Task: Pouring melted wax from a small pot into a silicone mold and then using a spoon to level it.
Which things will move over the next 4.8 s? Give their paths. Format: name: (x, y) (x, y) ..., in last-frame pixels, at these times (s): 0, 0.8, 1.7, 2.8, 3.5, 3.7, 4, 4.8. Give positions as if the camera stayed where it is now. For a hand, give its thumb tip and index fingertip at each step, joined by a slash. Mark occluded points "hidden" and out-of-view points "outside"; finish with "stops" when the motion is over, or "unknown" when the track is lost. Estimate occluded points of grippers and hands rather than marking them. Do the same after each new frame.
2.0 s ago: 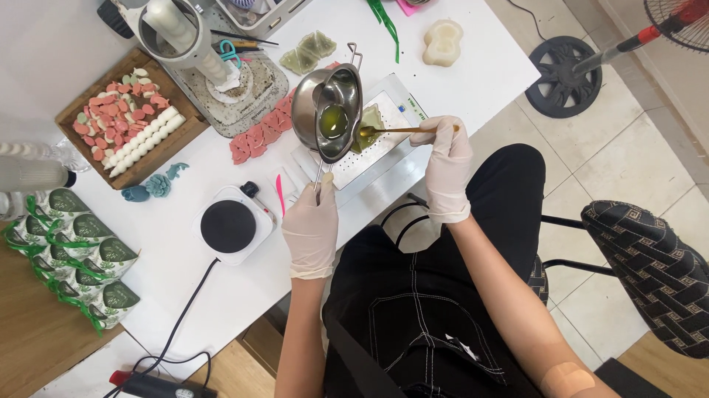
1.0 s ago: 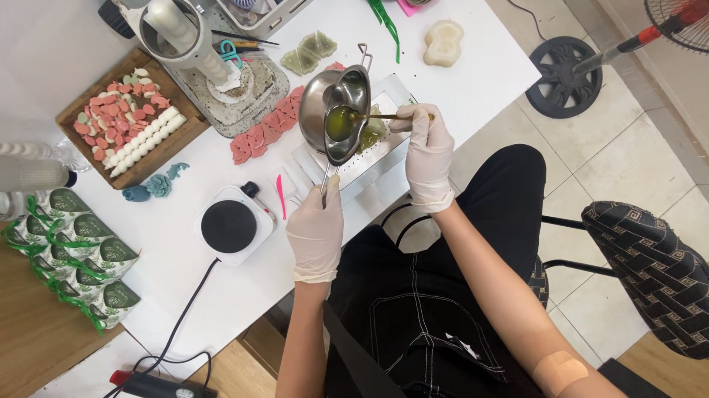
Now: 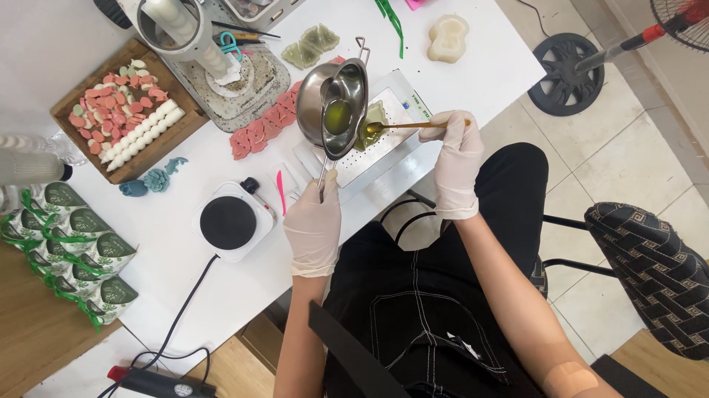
gold spoon: (412, 125) (400, 112) (412, 126) (391, 106) (403, 115) (412, 119) (413, 127) (391, 99)
right hand: (458, 114)/(437, 121) (433, 108)/(417, 112) (460, 115)/(437, 121) (423, 102)/(406, 105) (450, 101)/(427, 110) (456, 106)/(434, 113) (447, 119)/(429, 124) (415, 99)/(405, 99)

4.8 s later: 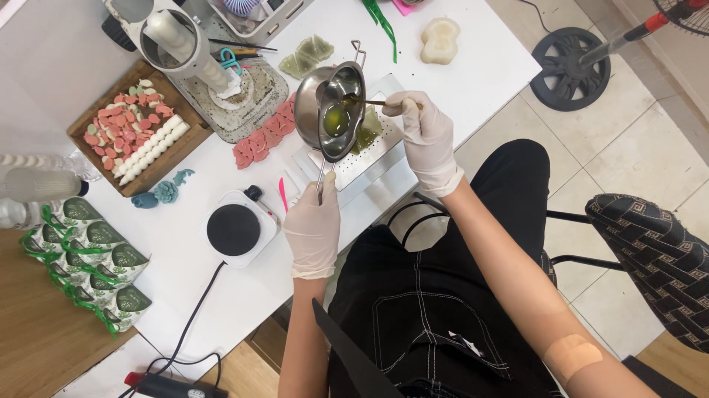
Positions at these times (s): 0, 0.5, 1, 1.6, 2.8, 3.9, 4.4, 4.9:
gold spoon: (381, 103) (381, 113) (405, 120) (394, 129) (404, 115) (380, 113) (405, 113) (394, 127)
right hand: (404, 101)/(395, 102) (421, 94)/(402, 106) (446, 104)/(427, 114) (418, 125)/(410, 130) (445, 98)/(426, 108) (415, 93)/(398, 106) (446, 96)/(427, 106) (417, 123)/(410, 126)

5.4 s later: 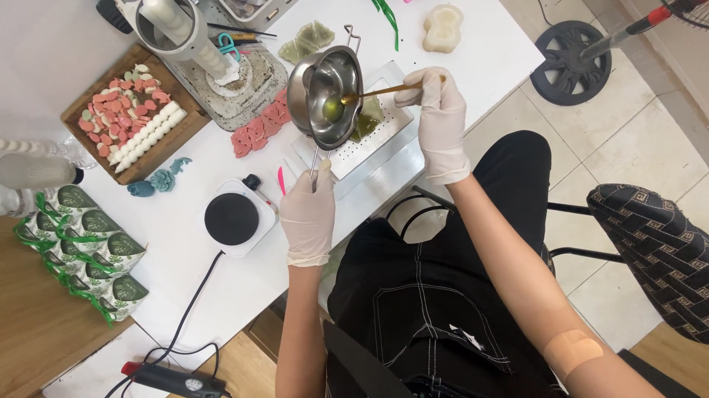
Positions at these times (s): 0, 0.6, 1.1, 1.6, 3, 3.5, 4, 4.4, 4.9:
small steel melting pot: (326, 97) (314, 106) (314, 105) (313, 104) (315, 102) (310, 100) (311, 102) (321, 100) (346, 85)
gold spoon: (390, 90) (364, 102) (380, 108) (384, 119) (389, 111) (379, 129) (382, 99) (369, 107) (403, 96)
left hand: (327, 168)/(324, 184) (317, 175)/(312, 193) (317, 174)/(313, 191) (318, 172)/(312, 194) (317, 172)/(311, 194) (315, 170)/(311, 192) (316, 170)/(309, 195) (325, 171)/(317, 191) (341, 156)/(332, 177)
right hand: (432, 73)/(412, 83) (397, 82)/(381, 95) (420, 87)/(403, 99) (412, 107)/(401, 116) (430, 92)/(412, 101) (396, 129)/(393, 131) (422, 84)/(402, 93) (406, 92)/(388, 102) (446, 79)/(425, 90)

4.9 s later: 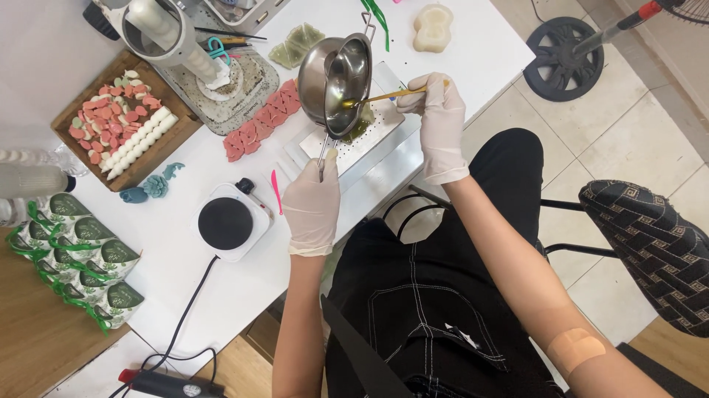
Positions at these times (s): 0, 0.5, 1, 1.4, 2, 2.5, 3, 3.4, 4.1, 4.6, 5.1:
small steel melting pot: (335, 85) (331, 83) (327, 82) (329, 81) (353, 82) (362, 87) (359, 88) (352, 88) (350, 88) (344, 84) (337, 82)
gold spoon: (393, 94) (402, 105) (405, 94) (384, 77) (396, 89) (409, 81) (398, 86) (392, 89) (393, 90) (400, 96) (395, 97)
left hand: (333, 157)/(325, 178) (331, 153)/(323, 171) (326, 154)/(319, 175) (327, 155)/(319, 177) (336, 156)/(322, 168) (331, 159)/(325, 157) (329, 160)/(321, 163) stops
right hand: (435, 75)/(416, 87) (434, 97)/(421, 102) (446, 84)/(427, 90) (416, 73)/(401, 73) (436, 80)/(412, 83) (450, 73)/(427, 74) (445, 69)/(420, 79) (443, 68)/(418, 81) (446, 71)/(422, 84) (451, 76)/(429, 89) (442, 78)/(425, 89)

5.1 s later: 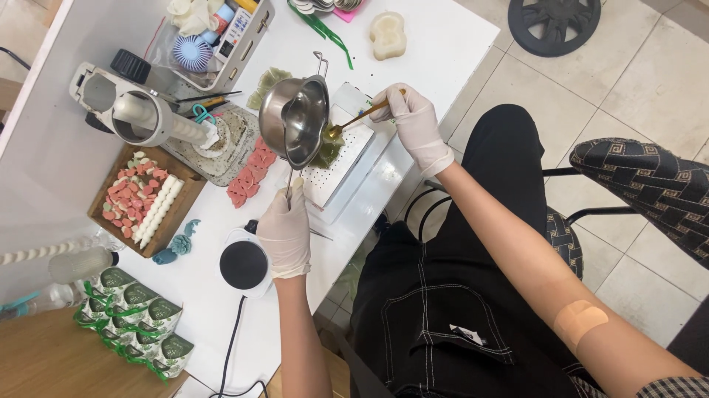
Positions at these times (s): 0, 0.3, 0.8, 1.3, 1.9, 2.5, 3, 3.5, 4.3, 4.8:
small steel melting pot: (294, 121) (287, 119) (258, 190) (243, 280) (236, 281) (245, 285) stops
gold spoon: (364, 113) (372, 102) (292, 204) (271, 273) stops
left hand: (300, 187)/(294, 194) (294, 183)/(308, 195) (256, 255)/(298, 261) (262, 317)/(288, 308) (252, 324)/(273, 304) (116, 359)/(75, 366) (203, 301)/(180, 312) (212, 292)/(188, 300) (200, 292)/(180, 295) (188, 304)/(170, 308)
right hand: (389, 89)/(379, 102) (404, 77)/(389, 89) (286, 223)/(278, 221) (253, 297)/(249, 295) (229, 290)/(226, 271) (205, 237)/(202, 222) (127, 199)/(125, 196) (145, 180)/(131, 183) (150, 191)/(140, 187) (127, 199)/(118, 194)

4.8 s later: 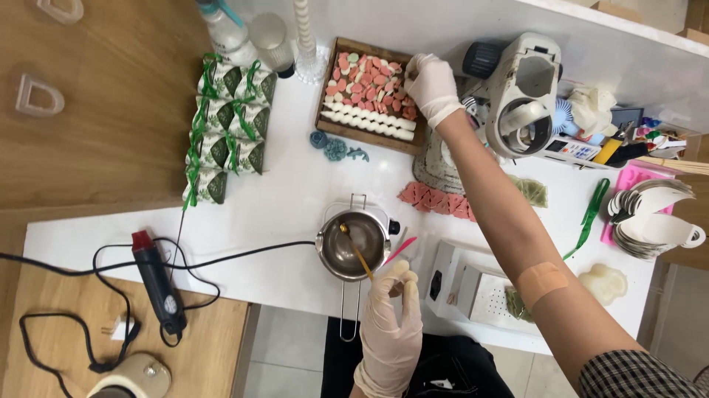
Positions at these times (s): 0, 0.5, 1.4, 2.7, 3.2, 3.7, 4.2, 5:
pale green wax pieces: hidden hidden hidden (389, 71) (389, 73) (384, 137) (379, 222) hidden
left hand: (410, 287)/(398, 268) (326, 296)/(316, 281) (330, 269)/(317, 256) (333, 265)/(320, 250) (331, 265)/(318, 250) (329, 266)/(315, 252) (322, 270)/(311, 257) (360, 276)/(352, 256)
right hand: (404, 86)/(408, 75) (370, 242)/(369, 227) (421, 81)/(428, 71) (392, 94)/(386, 79) (386, 82)/(391, 71) (370, 75)/(381, 74) (378, 218)/(385, 214) (461, 368)/(459, 356)

